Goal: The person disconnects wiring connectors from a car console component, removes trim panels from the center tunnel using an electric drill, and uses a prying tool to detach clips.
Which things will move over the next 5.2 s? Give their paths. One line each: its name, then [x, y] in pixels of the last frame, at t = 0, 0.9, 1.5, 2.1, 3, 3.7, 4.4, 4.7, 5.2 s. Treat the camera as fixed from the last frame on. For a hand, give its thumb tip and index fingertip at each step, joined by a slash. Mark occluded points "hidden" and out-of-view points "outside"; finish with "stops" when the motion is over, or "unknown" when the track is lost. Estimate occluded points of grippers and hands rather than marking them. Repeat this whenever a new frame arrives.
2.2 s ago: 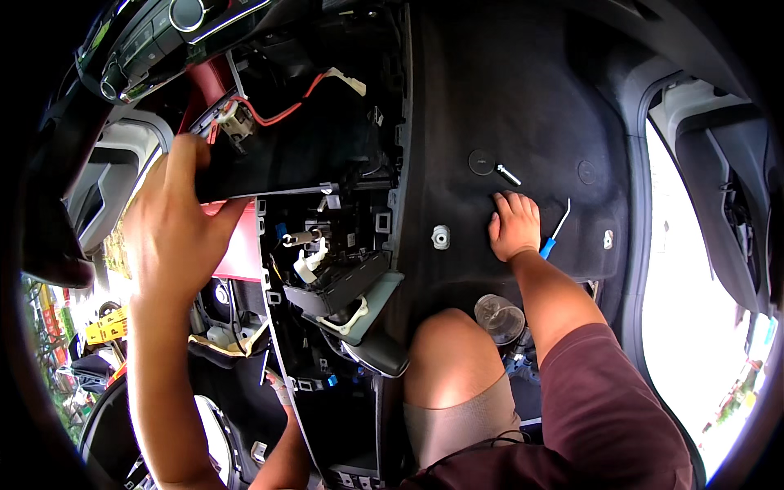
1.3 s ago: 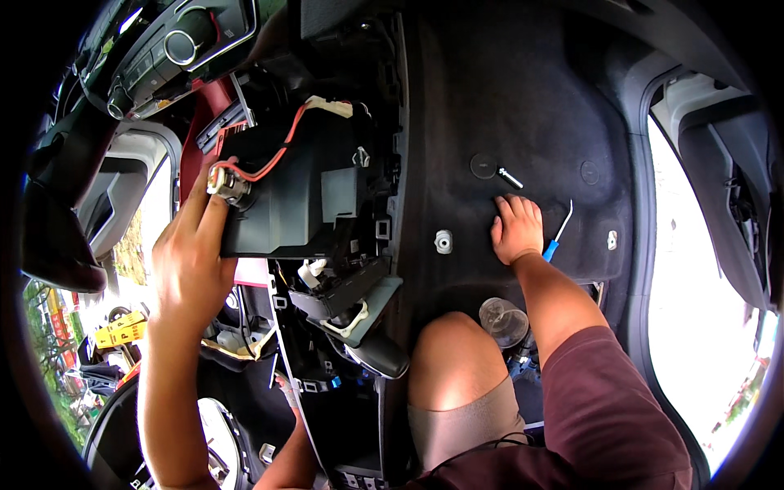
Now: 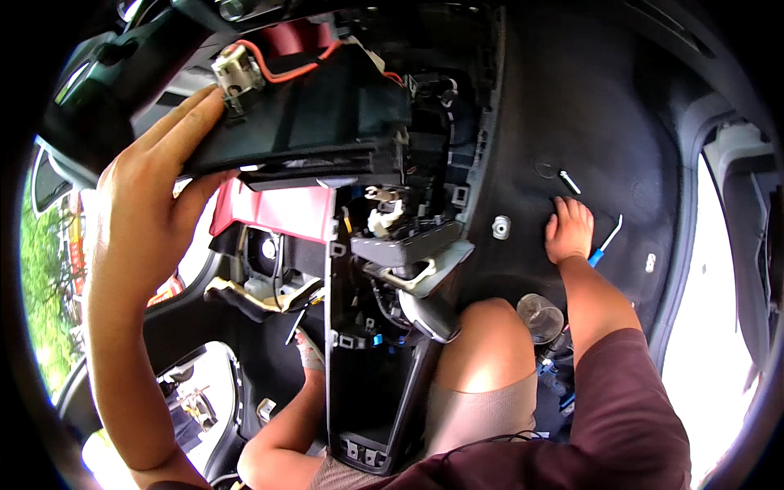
black console tray with socket and red wire: [306, 122] [289, 127] [301, 127] [299, 112] [281, 124] [292, 122] [290, 135] [296, 145] [265, 157]
white plug on orange wire: [377, 62] [377, 93] [392, 114] [368, 101] [362, 105] [375, 118] [376, 133] [382, 144] [355, 129]
left hand: [216, 169]/[226, 93] [199, 144]/[234, 88] [219, 107]/[253, 67] [238, 71]/[248, 50] [228, 75]/[237, 57] [242, 67]/[250, 48] [235, 77]/[254, 60] [238, 80]/[262, 62] [195, 116]/[213, 94]
right hand: [555, 218]/[560, 198] [552, 216]/[558, 197] [551, 218]/[557, 198] [554, 189]/[551, 167] [369, 116]/[370, 93] [374, 133]/[378, 113] [369, 155]/[380, 130] [374, 165]/[387, 139] [357, 126]/[335, 117]

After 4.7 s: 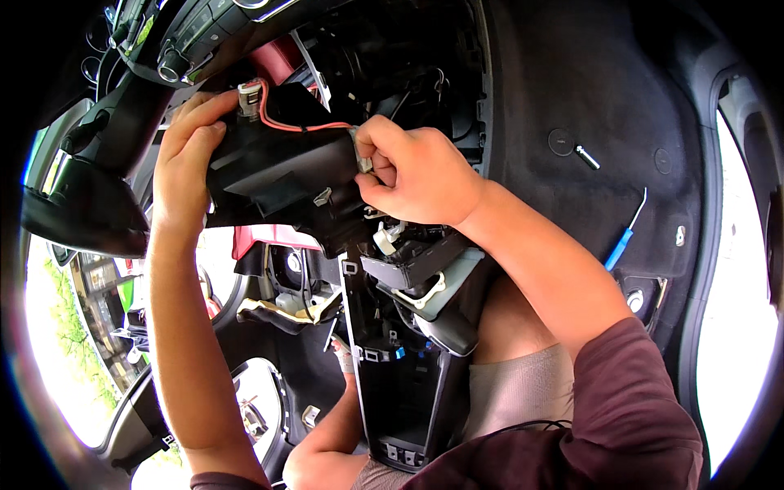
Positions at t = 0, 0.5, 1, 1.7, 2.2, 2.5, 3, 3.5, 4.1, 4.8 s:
black console tray with socket and red wire: [284, 178] [260, 192] [253, 209] [257, 208] [257, 198] [252, 209] [265, 220] [278, 218] [285, 225] [292, 232]
white plug on orange wire: [365, 164] [325, 159] [324, 173] [327, 171] [327, 166] [315, 167] [322, 178] [323, 173] [325, 174] [330, 170]
left hand: [209, 130]/[229, 104] [181, 171]/[194, 143] [163, 186]/[173, 151] [167, 191]/[175, 154] [172, 177]/[188, 145] [164, 190]/[177, 155] [186, 174]/[202, 156] [187, 158]/[209, 147] [196, 168]/[206, 159] [187, 191]/[207, 190]
right hand: [367, 183]/[373, 155] [340, 147]/[316, 142] [323, 157]/[322, 162] [326, 158]/[326, 162] [332, 182]/[338, 171] [325, 181]/[337, 165] [330, 195]/[348, 180] [322, 190]/[344, 183] [318, 193]/[350, 189] [341, 141]/[335, 102]

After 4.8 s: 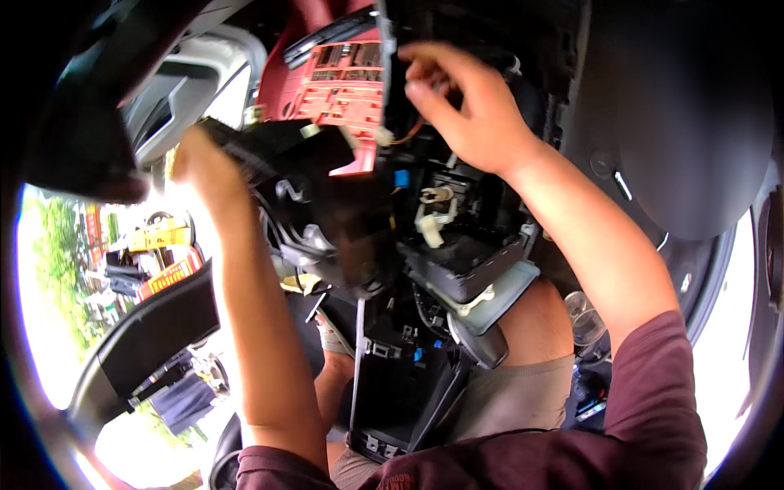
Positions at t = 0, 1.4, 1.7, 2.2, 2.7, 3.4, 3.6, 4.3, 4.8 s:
black console tray with socket and red wire: [306, 196] outside outside outside outside hidden hidden hidden hidden
long black center console frame: [419, 331] [419, 331] [419, 331] [419, 331] [419, 331] [419, 331] [419, 331] [417, 338] [411, 353]
left hand: [189, 129]/[213, 131] outside outside outside outside [174, 481]/[165, 476] [205, 433]/[197, 423] [374, 343]/[362, 319] [372, 345]/[363, 321]
right hand: [402, 102]/[404, 57] [294, 407]/[287, 382] [327, 393]/[322, 372] [331, 406]/[327, 388] [332, 422]/[329, 404] [448, 402]/[436, 392] [537, 356]/[530, 347] [637, 356]/[647, 344] [599, 385]/[614, 374]

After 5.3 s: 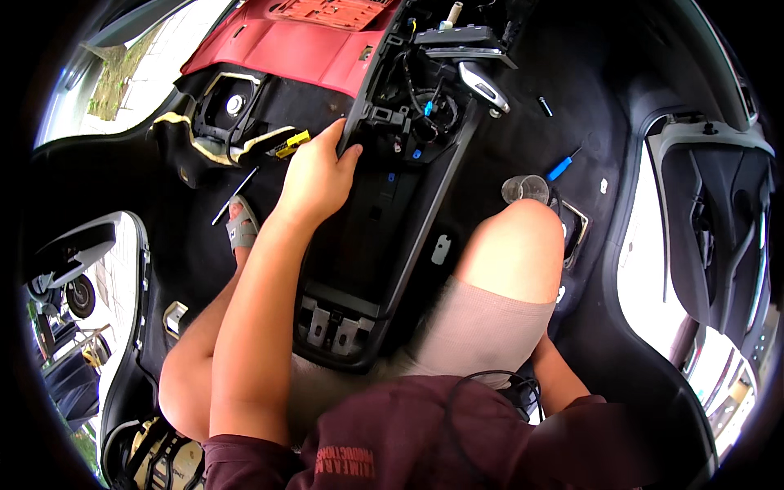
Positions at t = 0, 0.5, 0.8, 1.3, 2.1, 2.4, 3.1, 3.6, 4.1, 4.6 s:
blue cordless drill: [543, 283] [543, 283] [543, 283] [543, 283] [543, 283] [543, 283] [558, 268] [608, 400] [404, 440] [386, 442]
long black center console frame: [394, 178] [387, 183] [383, 181] [380, 189] [379, 158] [379, 158] [379, 158] [396, 220] [400, 218] [399, 213]
left hand: [357, 147]/[347, 122] [318, 179]/[339, 182] [317, 205]/[329, 213] [324, 207]/[340, 218] [304, 222]/[327, 239] [295, 245]/[322, 265] [276, 310]/[285, 288] [292, 314]/[284, 300] [290, 325]/[286, 305] [291, 330]/[289, 309]
right hand: [537, 299]/[528, 296] [583, 293]/[589, 290] [524, 224]/[523, 208] [416, 236]/[397, 238] [600, 292]/[598, 282] [542, 311]/[554, 301] [549, 284]/[563, 263] [596, 420]/[612, 347] [451, 434]/[429, 389] [427, 453]/[421, 380]

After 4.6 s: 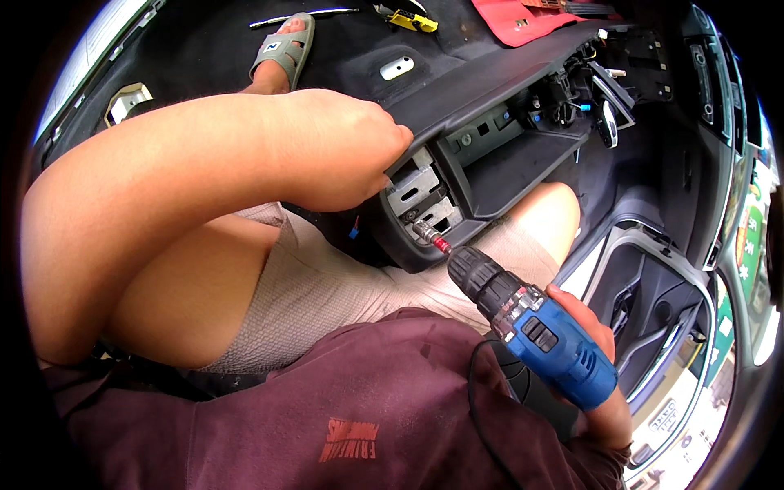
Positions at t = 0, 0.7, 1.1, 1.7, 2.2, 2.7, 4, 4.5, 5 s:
blue cordless drill: [549, 337] [524, 351] [554, 334] [656, 302] [598, 307] [590, 300] hidden hidden hidden
left hand: [369, 176]/[372, 150] [395, 236]/[401, 223] [400, 218]/[410, 201] [449, 184]/[455, 169] [538, 210]/[544, 205] [552, 207]/[563, 200] [286, 178]/[285, 168] [283, 193]/[276, 178] [301, 184]/[296, 174]
right hand: [522, 369]/[552, 284] [517, 377]/[527, 279] [532, 353]/[547, 270] [649, 319]/[653, 288] [566, 301]/[560, 303] [537, 300]/[535, 297] [498, 286]/[499, 279] [505, 145]/[500, 129] [452, 134]/[455, 149]

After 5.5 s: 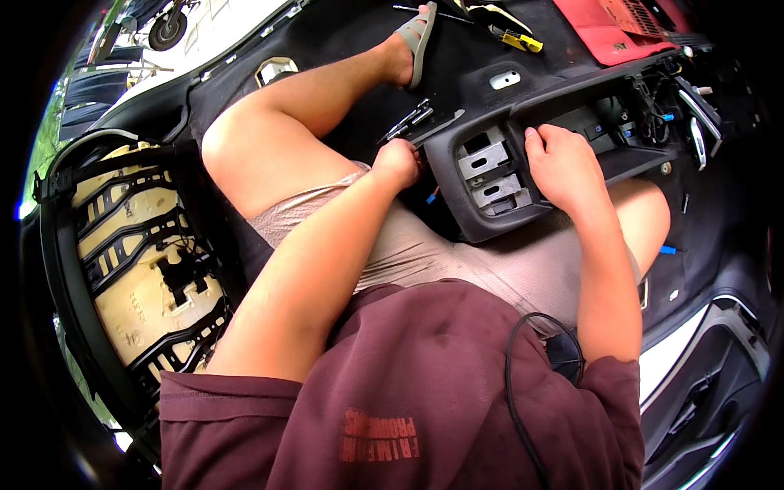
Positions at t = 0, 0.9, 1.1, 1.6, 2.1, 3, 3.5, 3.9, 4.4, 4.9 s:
long black center console frame: [576, 137] [572, 145] [575, 145] [576, 145] [576, 141] [577, 133] [577, 133] [577, 133] [577, 133] [561, 122]
wire harness with small blue plug: [431, 197] hidden hidden hidden [423, 185] [440, 200] [435, 200] [453, 206] [447, 199] [436, 187]
left hand: [414, 164]/[414, 163] [418, 164]/[418, 162] [419, 163]/[419, 157] [429, 164]/[421, 160] [425, 162]/[421, 159] [428, 163]/[426, 166] [422, 164]/[425, 170] [428, 162]/[425, 161] [427, 169]/[426, 170] [421, 150]/[443, 140]
right hand: [533, 129]/[543, 152] [535, 128]/[550, 151] [537, 128]/[550, 149] [536, 128]/[549, 149] [536, 129]/[548, 149] [497, 143]/[492, 143] [508, 146]/[502, 146] [511, 146]/[506, 146] [542, 135]/[543, 121] [532, 148]/[544, 147]

